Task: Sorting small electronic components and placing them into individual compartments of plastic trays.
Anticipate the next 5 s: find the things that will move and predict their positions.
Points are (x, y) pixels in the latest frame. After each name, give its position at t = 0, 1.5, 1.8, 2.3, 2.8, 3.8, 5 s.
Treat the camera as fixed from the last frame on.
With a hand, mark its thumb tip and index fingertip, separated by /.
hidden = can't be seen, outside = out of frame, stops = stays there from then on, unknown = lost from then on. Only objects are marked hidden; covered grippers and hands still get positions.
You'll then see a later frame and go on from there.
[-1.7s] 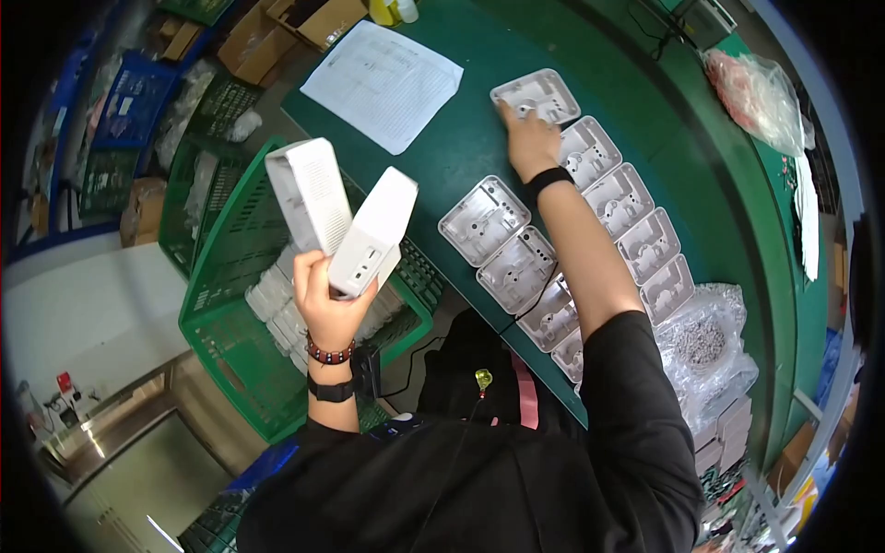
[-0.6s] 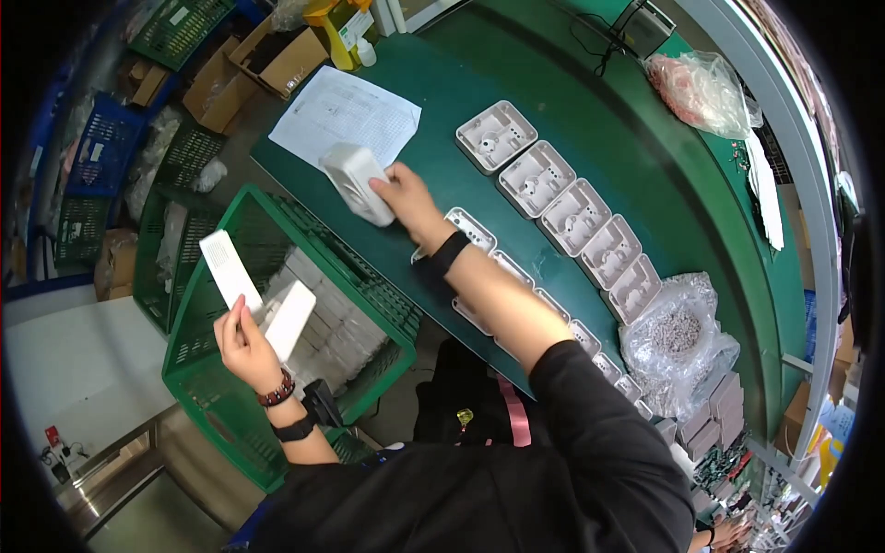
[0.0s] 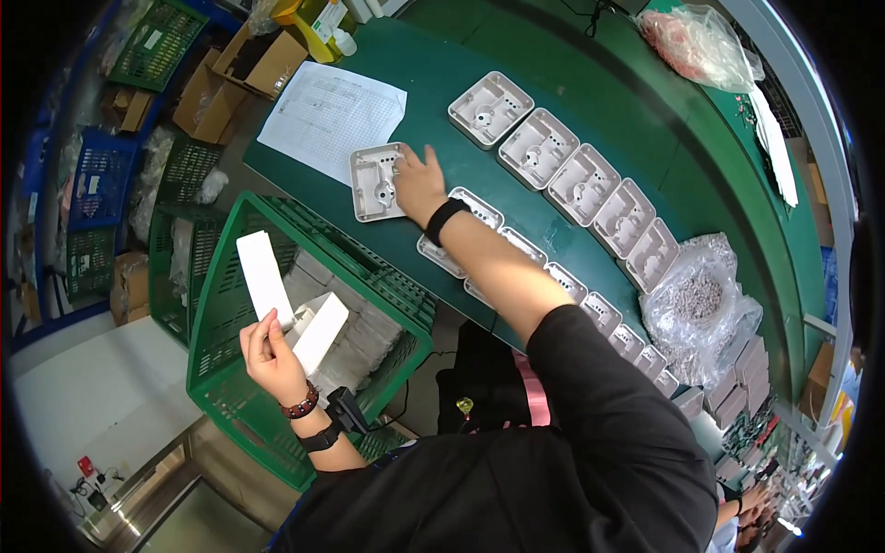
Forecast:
white plastic tray: (379, 182) (457, 212) stops
white plastic tray: (264, 278) (728, 403) (736, 411) (723, 441) (669, 413) (712, 416) (712, 416)
white plastic tray: (318, 332) (677, 421) (683, 430) (691, 408) (684, 408) (642, 403) (653, 391)
white plastic tray: hidden (670, 416) (661, 410) (686, 419) (708, 427) stops
left hand: (270, 325)/(268, 312) (685, 402)/(689, 400) (693, 408)/(698, 407) (671, 448)/(675, 451) (672, 423)/(680, 418) (636, 403)/(641, 367) (653, 380)/(654, 351)
right hand: (390, 182)/(391, 172) (664, 412)/(677, 399) (670, 413)/(675, 413) (687, 418)/(691, 404) (662, 414)/(659, 404) (660, 376)/(658, 360) (713, 375)/(713, 367)

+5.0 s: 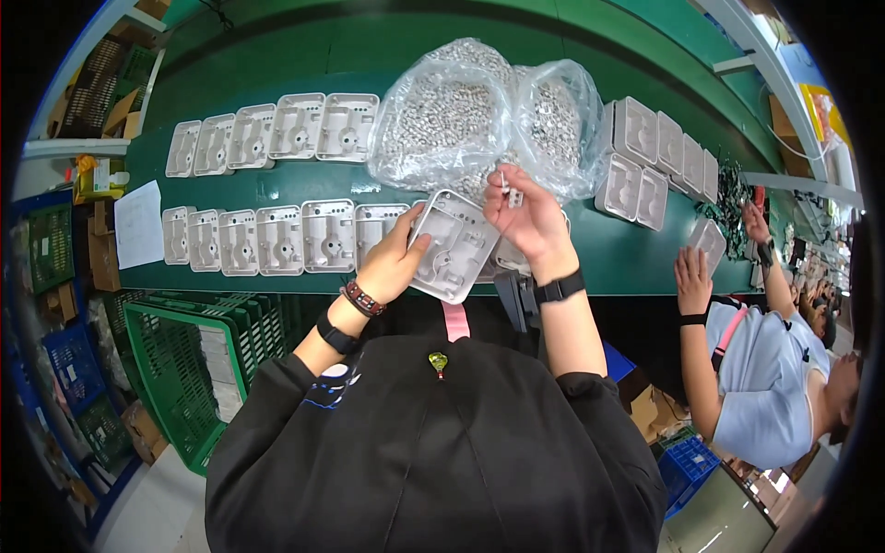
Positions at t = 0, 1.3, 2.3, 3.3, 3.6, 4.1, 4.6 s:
white plastic tray: (451, 246) (471, 278) (479, 285) (530, 216) (517, 285) (499, 302) (496, 303)
left hand: (425, 235)/(416, 205) (448, 268)/(439, 233) (450, 289)/(438, 241) (511, 253)/(486, 216) (495, 230)/(486, 186) (506, 277)/(494, 243) (503, 276)/(488, 242)
right hand: (514, 173)/(505, 164) (489, 388)/(491, 379) (505, 265)/(503, 249) (560, 254)/(567, 259) (555, 259)/(562, 252) (569, 267)/(570, 249) (535, 349)/(531, 346)

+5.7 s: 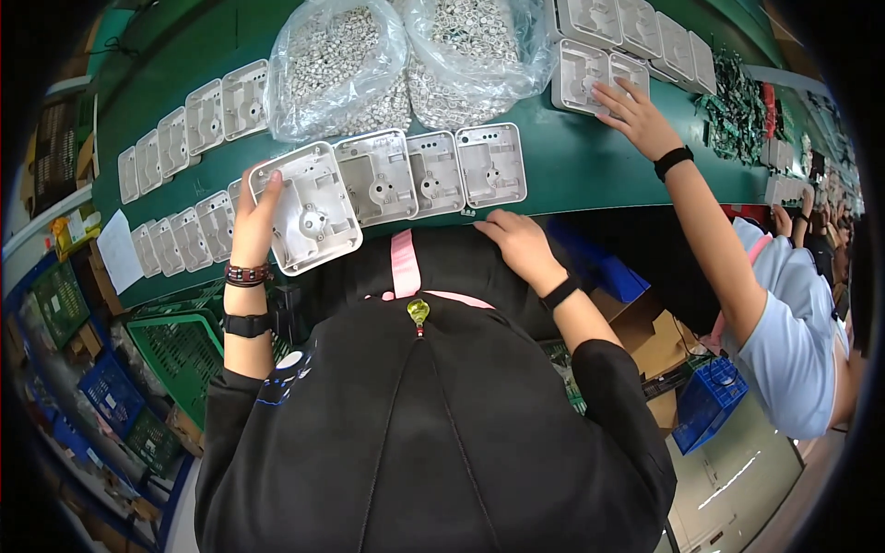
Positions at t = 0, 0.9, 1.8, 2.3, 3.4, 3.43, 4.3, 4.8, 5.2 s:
white plastic tray: (306, 207) (380, 229) (379, 229) (392, 245) (428, 236) (424, 234) (410, 243) (415, 254) (410, 252)
left hand: (277, 172)/(270, 162) (372, 191)/(360, 166) (367, 196)/(349, 165) (366, 193)/(371, 172) (386, 192)/(387, 172) (380, 193)/(380, 172) (394, 184)/(408, 158) (405, 194)/(413, 185) (390, 174)/(402, 178)
right hand: (499, 233)/(487, 220) (460, 272)/(461, 260) (475, 295)/(478, 287) (412, 203)/(414, 201) (486, 48)/(480, 40) (485, 47)/(480, 40) (465, 134)/(465, 132) (423, 188)/(426, 177) (449, 180)/(452, 174)

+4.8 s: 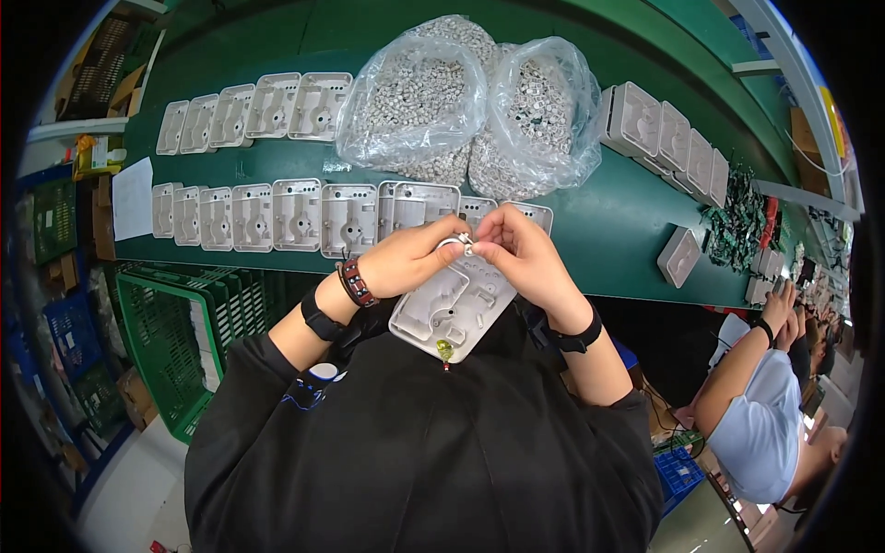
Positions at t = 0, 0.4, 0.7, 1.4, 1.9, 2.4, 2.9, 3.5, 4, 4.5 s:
white plastic tray: (452, 301) (448, 299) (456, 301) (455, 305) (458, 302) (456, 313) (456, 314) (586, 256) (619, 230) (628, 228)
left hand: (460, 247)/(464, 240) (448, 225)/(455, 231) (454, 221)/(459, 228) (454, 223)/(459, 230) (456, 225)/(461, 232) (461, 231)/(465, 240) (458, 228)/(462, 235) (499, 184)/(506, 196) (460, 238)/(460, 248) (433, 250)/(416, 282)
right hand: (476, 246)/(481, 237) (499, 245)/(504, 241) (498, 254)/(502, 250) (475, 269)/(480, 261) (515, 260)/(516, 255) (484, 266)/(482, 262) (487, 283)/(469, 269) (609, 256)/(605, 249) (638, 231)/(640, 229) (434, 281)/(434, 261)

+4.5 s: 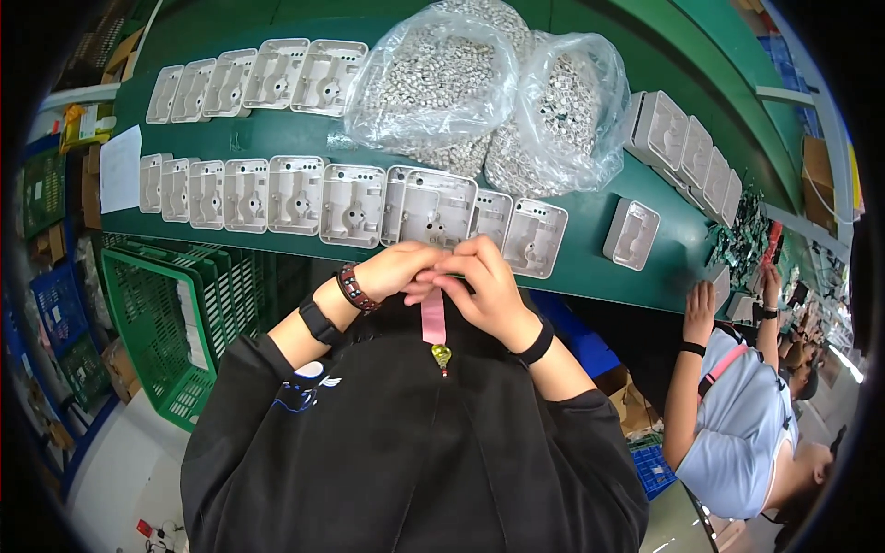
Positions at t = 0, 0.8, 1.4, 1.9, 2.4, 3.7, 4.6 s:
white plastic tray: (437, 210) (437, 210) (433, 217) (491, 303) (518, 299) (622, 231) (669, 225)
white plastic tray: (394, 205) (394, 205) (394, 205) (394, 205) (394, 205) (394, 205) (415, 210)
white plastic tray: (489, 221) (489, 221) (489, 221) (489, 221) (489, 221) (489, 221) (467, 229)
left hand: (445, 249)/(426, 282) (453, 269)/(434, 295) (409, 195)/(407, 165) (478, 256)/(487, 234) (491, 255)/(501, 226) (461, 273)/(463, 254) (183, 179)/(171, 176)
right hand: (444, 281)/(447, 262) (465, 291)/(459, 279) (489, 369)/(486, 363) (526, 258)/(520, 249) (553, 287)/(546, 257) (636, 238)/(646, 239) (605, 240)/(622, 232)

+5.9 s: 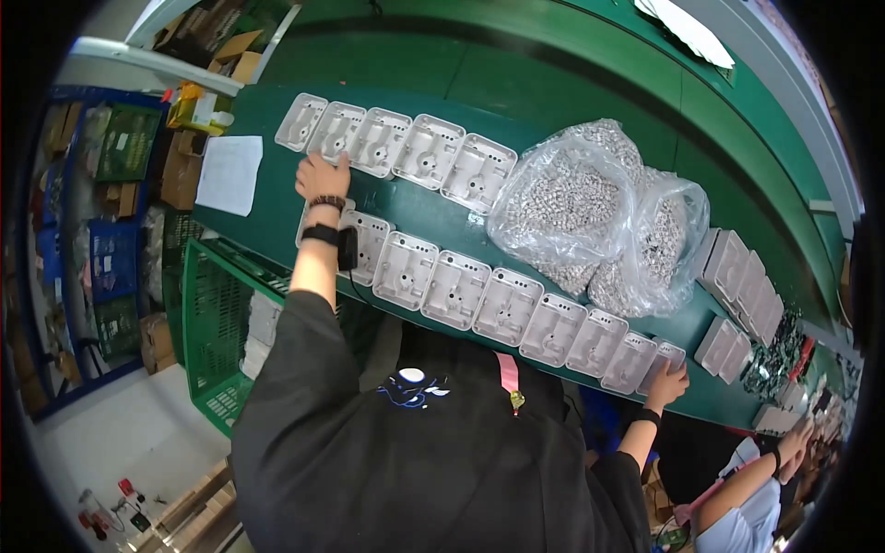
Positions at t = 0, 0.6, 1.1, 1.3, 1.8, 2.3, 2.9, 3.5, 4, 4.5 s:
left hand: (345, 155)/(317, 152) (341, 130)/(312, 126) (543, 172)/(545, 137) (555, 145)/(558, 116) (566, 147)/(587, 131) (547, 147)/(549, 126) (548, 164)/(553, 164) (626, 272)/(646, 278) (675, 383)/(668, 387) (634, 399)/(622, 393)
right hand: (666, 359)/(684, 360) (574, 229)/(575, 218) (533, 216)/(561, 188) (535, 213)/(563, 182) (551, 203)/(560, 185) (587, 172)/(591, 167) (598, 159)/(595, 156) (651, 336)/(658, 287) (710, 380)/(684, 327) (635, 403)/(642, 398)

